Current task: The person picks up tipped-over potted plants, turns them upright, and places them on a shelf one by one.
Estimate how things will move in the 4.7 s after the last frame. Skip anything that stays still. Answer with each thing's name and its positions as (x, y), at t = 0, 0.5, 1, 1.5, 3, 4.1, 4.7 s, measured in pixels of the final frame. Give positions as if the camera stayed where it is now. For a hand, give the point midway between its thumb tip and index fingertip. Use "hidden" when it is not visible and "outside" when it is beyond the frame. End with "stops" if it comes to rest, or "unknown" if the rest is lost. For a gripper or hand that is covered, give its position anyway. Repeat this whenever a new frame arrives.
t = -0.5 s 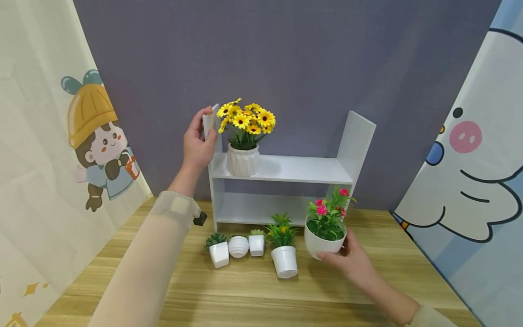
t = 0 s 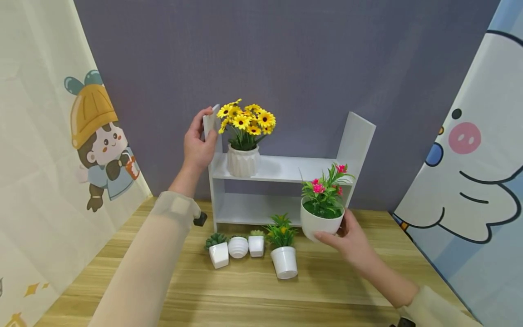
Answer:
pink flowers in a round white pot: (322, 212) (314, 188) (305, 168) (300, 160) (288, 151) stops
right hand: (326, 218) (318, 196) (309, 177) (304, 169) (291, 161) (297, 161) (312, 187)

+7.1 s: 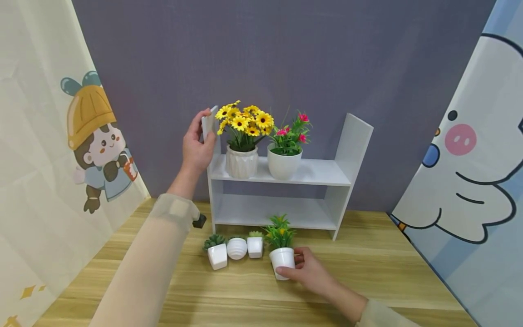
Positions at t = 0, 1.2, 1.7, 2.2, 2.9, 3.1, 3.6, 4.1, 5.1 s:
yellow flowers in a tapered white pot: (281, 250) (286, 253) (290, 254) (291, 252) (291, 249) stops
right hand: (288, 264) (293, 267) (297, 267) (298, 266) (298, 262) (298, 261) (300, 257) (298, 258) (294, 260)

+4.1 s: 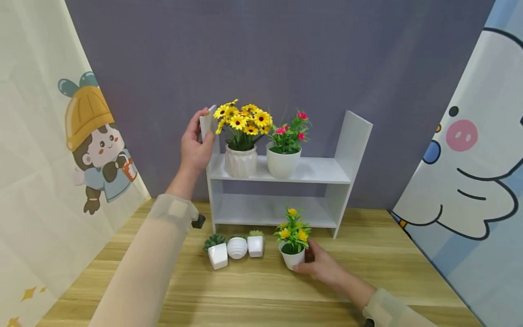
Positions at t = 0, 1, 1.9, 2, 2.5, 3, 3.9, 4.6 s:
yellow flowers in a tapered white pot: (293, 245) (293, 247) (293, 248) (293, 248) (304, 234) (317, 214) (338, 176) (333, 164)
right hand: (298, 257) (294, 259) (293, 259) (293, 258) (301, 245) (317, 225) (337, 186) (333, 176)

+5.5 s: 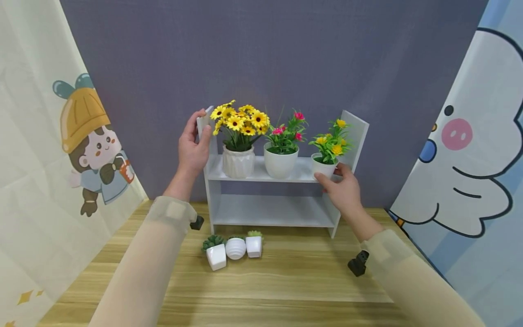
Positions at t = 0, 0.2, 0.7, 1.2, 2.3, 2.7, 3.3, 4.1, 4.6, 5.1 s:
right hand: (329, 167) (329, 166) (326, 166) (326, 166) (323, 198) (304, 226) (287, 248) (266, 252) (256, 248) (259, 247)

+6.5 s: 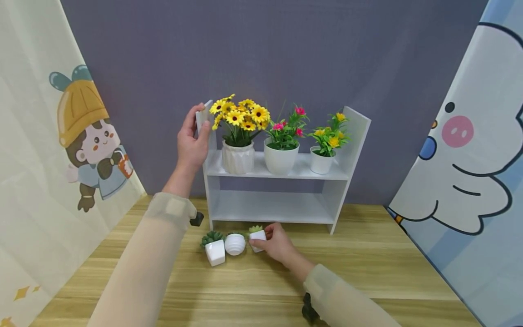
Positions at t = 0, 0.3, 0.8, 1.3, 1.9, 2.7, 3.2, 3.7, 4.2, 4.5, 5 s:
light green succulent in a square white pot: (257, 239) (259, 238) (261, 240) (264, 242) (269, 244) (269, 244) (285, 230) (311, 216) (318, 211) stops
right hand: (260, 238) (261, 239) (265, 244) (270, 248) (275, 252) (274, 251) (290, 233) (317, 218) (323, 214) stops

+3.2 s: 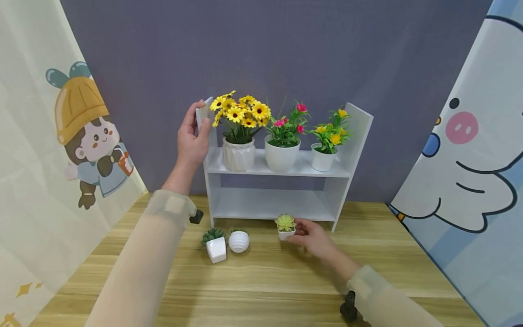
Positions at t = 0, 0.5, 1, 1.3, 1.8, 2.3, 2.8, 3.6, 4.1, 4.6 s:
light green succulent in a square white pot: (286, 228) (312, 214) (319, 209) stops
right hand: (291, 231) (318, 216) (325, 212) (327, 211) (328, 211) (328, 211) (332, 219) (305, 242) (274, 251) (250, 250)

